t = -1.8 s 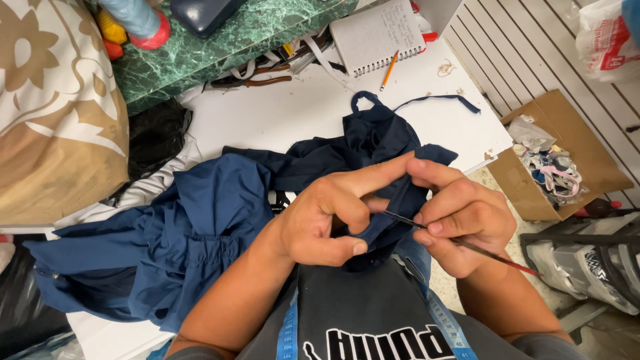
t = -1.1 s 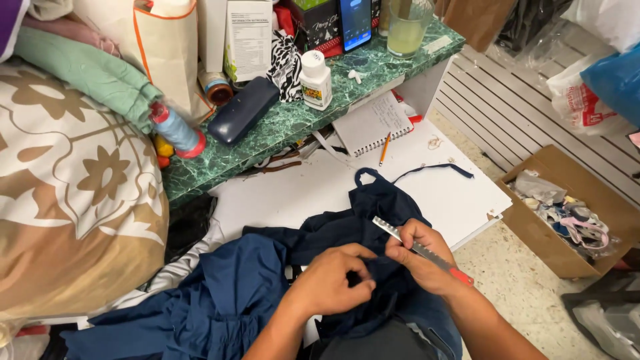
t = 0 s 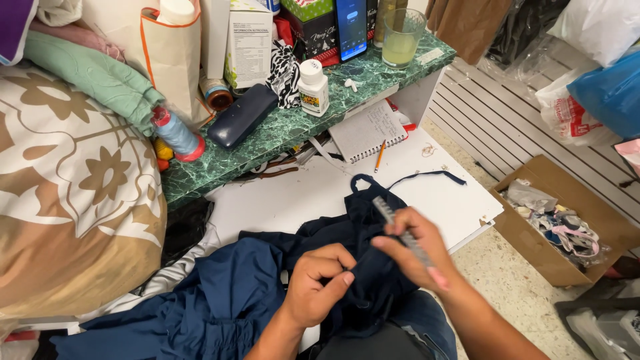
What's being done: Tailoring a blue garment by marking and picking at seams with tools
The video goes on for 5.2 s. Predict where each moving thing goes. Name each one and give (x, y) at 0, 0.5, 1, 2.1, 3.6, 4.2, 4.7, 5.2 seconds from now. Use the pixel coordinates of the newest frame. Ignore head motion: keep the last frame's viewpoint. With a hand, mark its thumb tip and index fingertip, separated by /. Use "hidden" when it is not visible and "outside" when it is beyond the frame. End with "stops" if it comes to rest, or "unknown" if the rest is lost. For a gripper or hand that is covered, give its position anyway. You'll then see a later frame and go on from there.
navy blue garment: (330, 234) (307, 230) (308, 238) (303, 241) (303, 236) (304, 235) (296, 239) (296, 240)
metal blade with red end: (410, 242) (420, 309) (409, 295) (421, 297) (385, 262) (377, 254) (400, 295) (399, 293)
left hand: (352, 273)/(339, 294) (357, 247)/(355, 266) (359, 274)/(354, 296) (333, 311)/(340, 324) (347, 277)/(336, 286) (351, 271)/(346, 286) (351, 269)/(341, 283) (355, 280)/(344, 290)
right hand: (375, 243)/(396, 237) (400, 306)/(388, 294) (374, 283)/(397, 282) (397, 295)/(409, 291) (352, 271)/(379, 271) (348, 257)/(356, 251) (383, 285)/(390, 273) (377, 288)/(385, 280)

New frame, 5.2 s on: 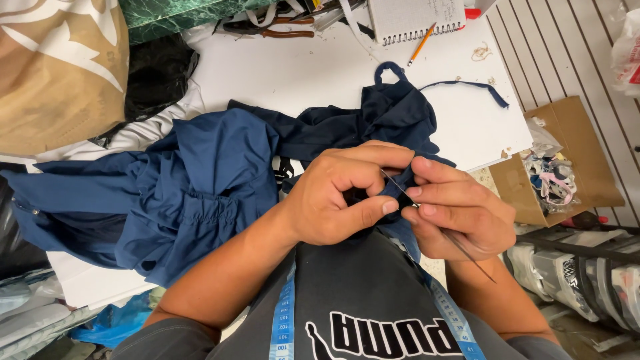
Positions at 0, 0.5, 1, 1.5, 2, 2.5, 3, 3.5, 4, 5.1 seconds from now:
navy blue garment: (322, 130) (321, 132) (323, 132) (320, 133) (318, 134) (319, 132) (324, 128) (331, 133) (332, 132) (340, 131)
metal blade with red end: (438, 226) (472, 249) (454, 240) (447, 233) (467, 234) (444, 237) (432, 190) (422, 198) (440, 226) (459, 252)
left hand: (395, 202)/(371, 208) (402, 218)/(368, 217) (392, 218)/(359, 217) (383, 228)/(351, 224) (371, 231)/(349, 229) (369, 230)/(345, 226) (376, 204)/(348, 206) (371, 204)/(361, 211) (359, 205)/(330, 216) (391, 179)/(408, 192)
right hand: (410, 213)/(425, 208) (450, 230)/(467, 228) (426, 225)/(441, 225) (421, 222)/(437, 220) (441, 228)/(453, 222) (415, 223)/(427, 227) (381, 190)/(406, 188) (376, 187)/(407, 198) (390, 220)/(425, 222) (436, 216)/(435, 198)

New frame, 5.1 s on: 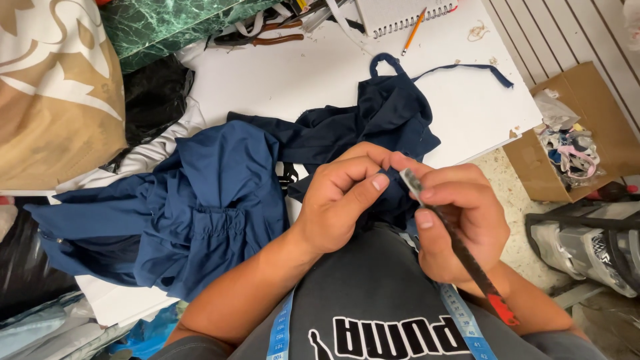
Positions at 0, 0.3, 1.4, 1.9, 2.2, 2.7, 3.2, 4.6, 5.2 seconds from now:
metal blade with red end: (458, 246) (465, 254) (471, 241) (505, 187) (428, 198) (471, 186) hidden (458, 302) hidden
left hand: (383, 177)/(402, 188) (394, 200)/(374, 218) (396, 210)/(387, 225) (390, 203)/(372, 204) (360, 197)/(346, 201) (366, 193)/(345, 209) (396, 181)/(385, 203) (376, 195)/(362, 211) (304, 188)/(303, 202)
right hand: (430, 212)/(429, 193) (427, 223)/(454, 221) (429, 216)/(452, 215) (448, 176)/(472, 147) (380, 193)/(401, 192) (414, 178)/(438, 182) (592, 273)/(501, 245) (378, 263)/(396, 266) (278, 327)/(262, 325)

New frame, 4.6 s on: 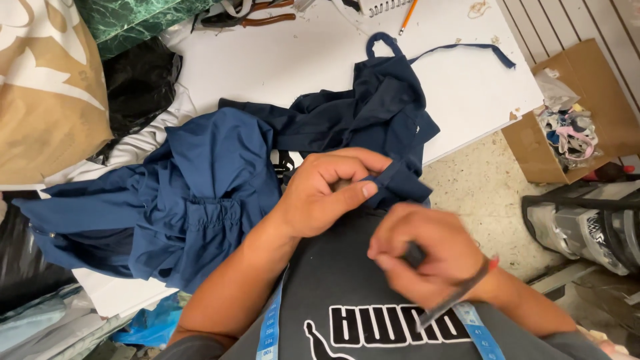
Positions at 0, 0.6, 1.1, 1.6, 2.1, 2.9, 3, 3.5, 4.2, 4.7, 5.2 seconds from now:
navy blue garment: (326, 124) (324, 133) (332, 123) (326, 117) (326, 117) (326, 117) (326, 117) (317, 136) (330, 130) (344, 126) (349, 114)
metal blade with red end: (458, 294) hidden hidden hidden hidden (383, 183) (343, 157) (353, 163) (368, 171) (431, 167) (445, 189)
left hand: (374, 185)/(359, 201) (300, 178)/(299, 191) (305, 170)/(288, 164) (379, 224)/(399, 223) (347, 190)/(361, 206) (371, 179)/(376, 177) (327, 148)/(326, 145) (306, 176)/(289, 188) (341, 204)/(335, 207) (360, 199)/(337, 214) (394, 169)/(377, 196)
right hand: (376, 255)/(394, 258) (275, 321)/(259, 320) (245, 238)/(223, 225) (323, 96)/(317, 103) (323, 113)/(308, 115) (348, 107)/(338, 100) (355, 151)/(341, 125) (357, 141)/(351, 131) (359, 201)/(353, 186) (401, 198)/(416, 203) (391, 189)/(380, 124)

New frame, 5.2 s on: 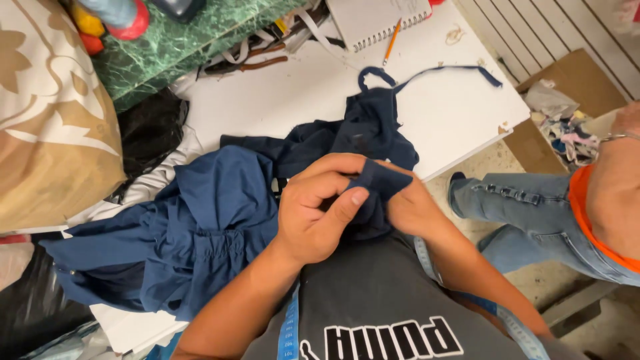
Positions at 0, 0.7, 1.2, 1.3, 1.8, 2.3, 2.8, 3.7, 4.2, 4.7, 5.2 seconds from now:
navy blue garment: (318, 144) (317, 150) (305, 159) (305, 157) (320, 143) (323, 152) (325, 157) (323, 152) (327, 154) (318, 151) (324, 150)
metal blade with red end: (424, 203) (445, 246) (438, 248) (467, 254) (445, 209) (435, 238) (448, 238) (479, 308) (441, 258) (444, 247) (442, 245)
left hand: (363, 189)/(353, 214) (377, 199)/(371, 221) (377, 223)/(360, 239) (376, 232)/(351, 240) (343, 212)/(330, 217) (359, 207)/(351, 221) (380, 220)/(378, 225) (384, 191)/(371, 216) (384, 215)/(380, 233) (376, 218)/(373, 242) (382, 222)/(367, 240)
right hand: (374, 207)/(360, 149) (416, 223)/(407, 215) (410, 227)/(421, 235) (430, 238)/(444, 244) (390, 192)/(419, 198) (384, 241)/(418, 234) (398, 233)/(429, 234) (443, 303)/(437, 290) (418, 241)/(434, 235) (417, 235)/(431, 235) (417, 231)/(430, 228)

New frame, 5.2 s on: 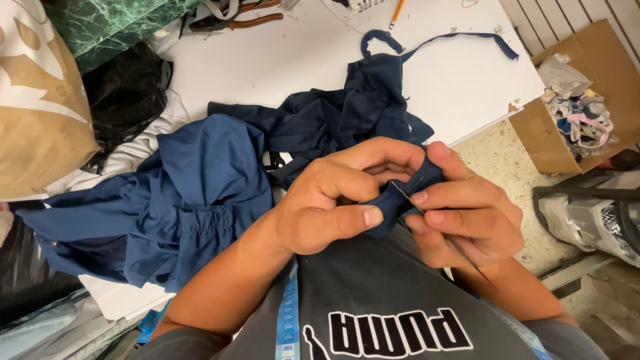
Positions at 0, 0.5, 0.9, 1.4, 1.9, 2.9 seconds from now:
navy blue garment: (315, 124) (323, 129) (326, 129) (325, 130) (323, 130) (347, 150)
metal blade with red end: (445, 236) (467, 246) (479, 257) (470, 246) (481, 243) (451, 106)
left hand: (381, 212)/(361, 229) (379, 230)/(352, 235) (373, 242)/(342, 243) (366, 242)/(338, 241) (358, 254)/(339, 250) (56, 161)/(87, 155)
right hand: (418, 220)/(433, 217) (445, 234)/(457, 231) (453, 242)/(463, 247) (445, 233)/(440, 229) (439, 230)/(452, 232) (421, 98)/(436, 94)

